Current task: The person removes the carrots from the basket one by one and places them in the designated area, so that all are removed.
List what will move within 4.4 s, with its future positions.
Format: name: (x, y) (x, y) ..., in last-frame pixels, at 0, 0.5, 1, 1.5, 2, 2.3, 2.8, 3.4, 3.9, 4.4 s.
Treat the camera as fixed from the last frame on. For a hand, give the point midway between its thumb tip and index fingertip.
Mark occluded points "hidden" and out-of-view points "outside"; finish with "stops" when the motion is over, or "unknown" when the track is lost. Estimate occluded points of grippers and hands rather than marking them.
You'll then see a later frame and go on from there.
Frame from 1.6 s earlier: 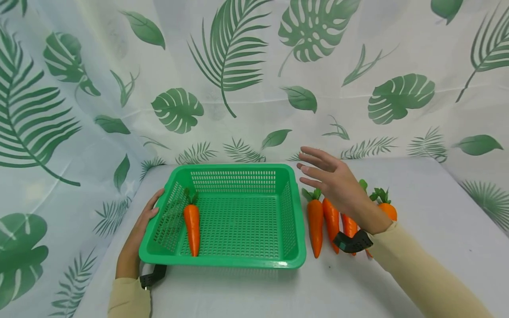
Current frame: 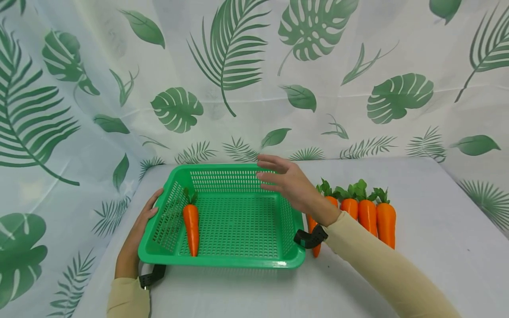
right hand: (267, 166) (255, 172) (243, 179) (234, 182) (224, 185) (219, 188) (217, 192) (211, 197) (206, 201) (203, 208)

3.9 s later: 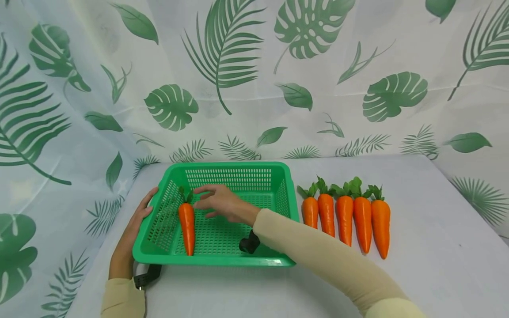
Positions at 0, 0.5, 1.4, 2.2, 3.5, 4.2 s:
right hand: (202, 200) (199, 208) (193, 209) (190, 208) (188, 208) (185, 208)

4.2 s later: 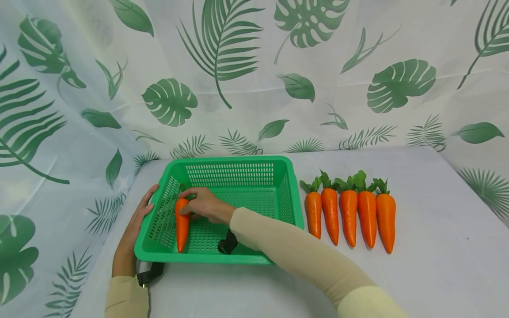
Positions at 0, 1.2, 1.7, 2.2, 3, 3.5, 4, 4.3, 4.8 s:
orange carrot with green leaves: (182, 221) (183, 203) (194, 195) (204, 194) (221, 193) (236, 192) (252, 191) (262, 193) (277, 193)
right hand: (187, 206) (191, 186) (202, 177) (211, 176) (229, 175) (244, 172) (259, 172) (268, 172) (284, 171)

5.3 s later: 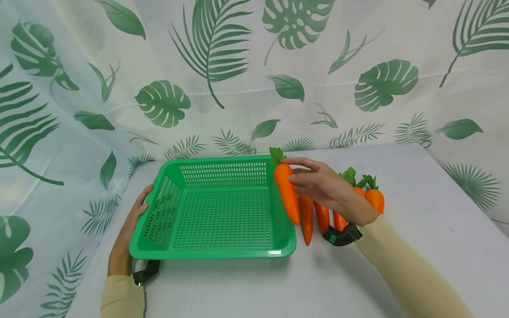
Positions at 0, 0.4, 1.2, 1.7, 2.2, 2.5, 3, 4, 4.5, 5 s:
orange carrot with green leaves: (287, 190) (299, 190) (320, 195) (331, 195) (342, 198) (351, 200) (378, 200) (403, 212) (401, 217) (396, 220)
right hand: (294, 169) (306, 169) (326, 174) (337, 174) (349, 177) (358, 178) (388, 179) (412, 193) (408, 200) (402, 200)

